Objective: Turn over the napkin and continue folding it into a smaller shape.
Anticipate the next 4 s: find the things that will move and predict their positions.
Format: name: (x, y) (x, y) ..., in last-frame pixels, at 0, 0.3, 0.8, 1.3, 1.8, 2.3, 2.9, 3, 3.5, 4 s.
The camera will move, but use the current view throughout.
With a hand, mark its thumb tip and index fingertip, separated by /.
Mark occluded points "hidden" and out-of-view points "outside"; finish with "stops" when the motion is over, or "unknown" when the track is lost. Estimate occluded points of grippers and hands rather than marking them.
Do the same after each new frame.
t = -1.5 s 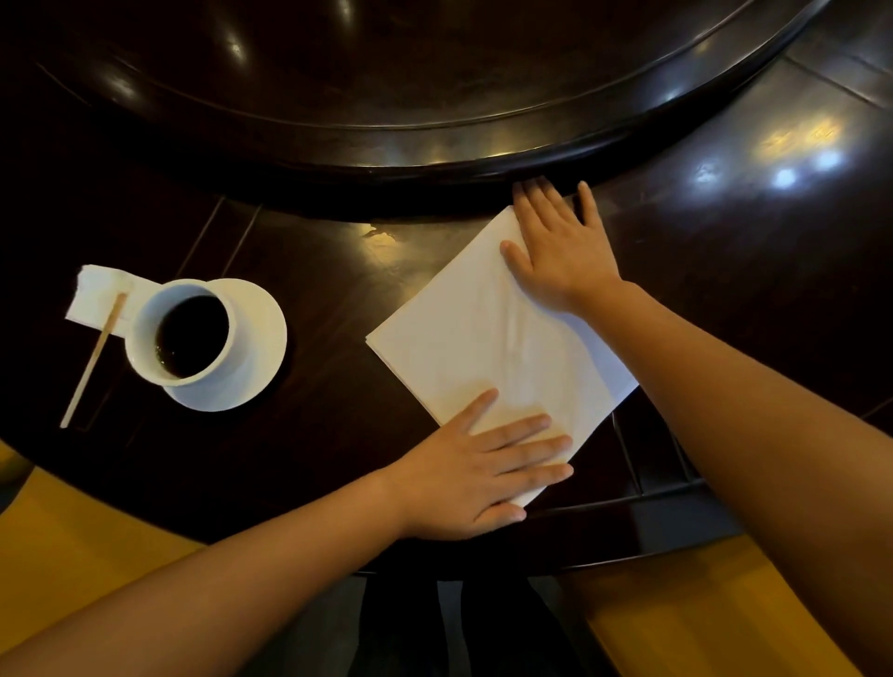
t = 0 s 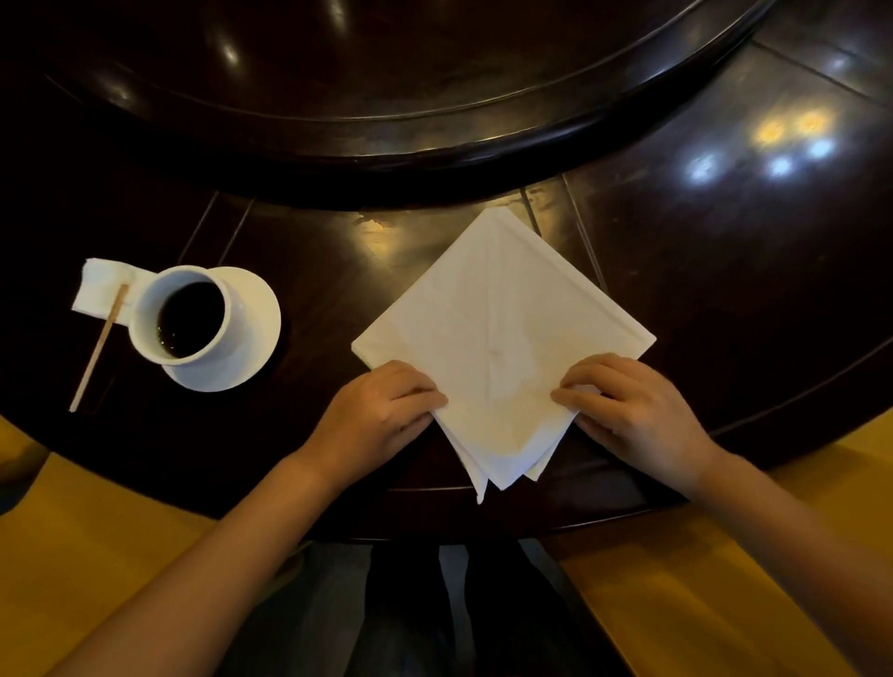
white cloth napkin: (500, 349) (494, 370) (497, 349) (500, 353) (492, 354) (492, 354) (492, 354) (492, 354) (488, 348) (499, 348)
left hand: (432, 407)/(437, 398) (417, 424)/(423, 412) (426, 325)/(425, 312) (505, 327)/(504, 269) (505, 329)/(506, 276) (474, 306)/(467, 254) (403, 421)/(394, 364) (382, 446)/(374, 390) (450, 369)/(421, 304) (502, 339)/(467, 278)
right hand: (567, 403)/(560, 388) (586, 416)/(574, 405) (566, 332)/(569, 330) (568, 330)/(590, 294) (535, 363)/(558, 313) (498, 336)/(507, 281) (474, 340)/(473, 286) (472, 341)/(469, 288) (516, 317)/(520, 266) (601, 344)/(605, 334)

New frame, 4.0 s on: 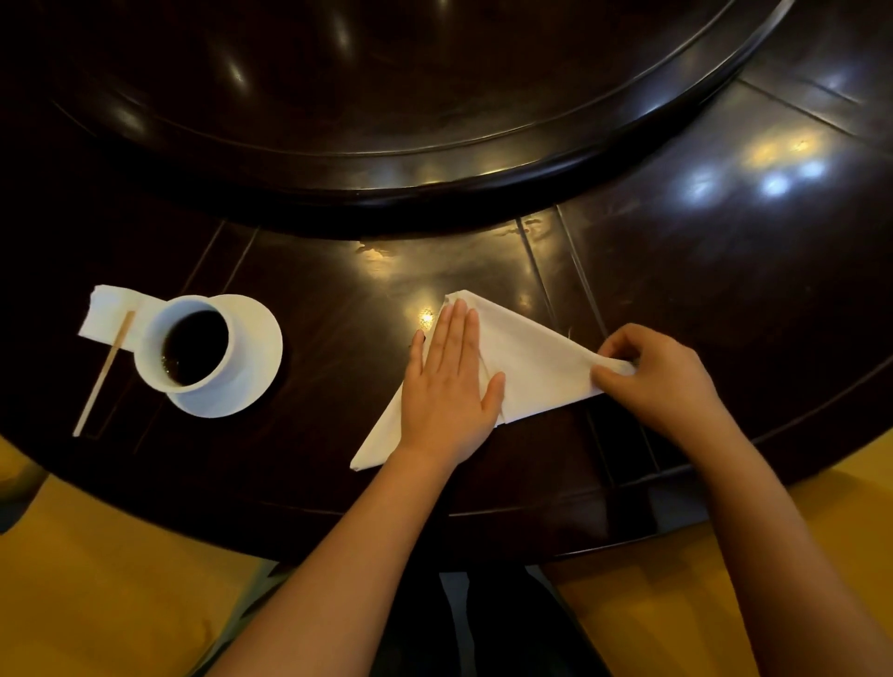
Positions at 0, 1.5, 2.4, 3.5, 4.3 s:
white cloth napkin: (495, 374) (437, 382) (424, 408) (412, 393) (412, 393)
left hand: (498, 367)/(464, 306) (444, 299)/(442, 286) (462, 349)/(469, 294) (417, 483)/(395, 414) (432, 466)/(399, 409)
right hand: (594, 372)/(598, 363) (359, 443)/(373, 437) (450, 404)/(457, 352) (442, 413)/(437, 350) (407, 411)/(366, 346)

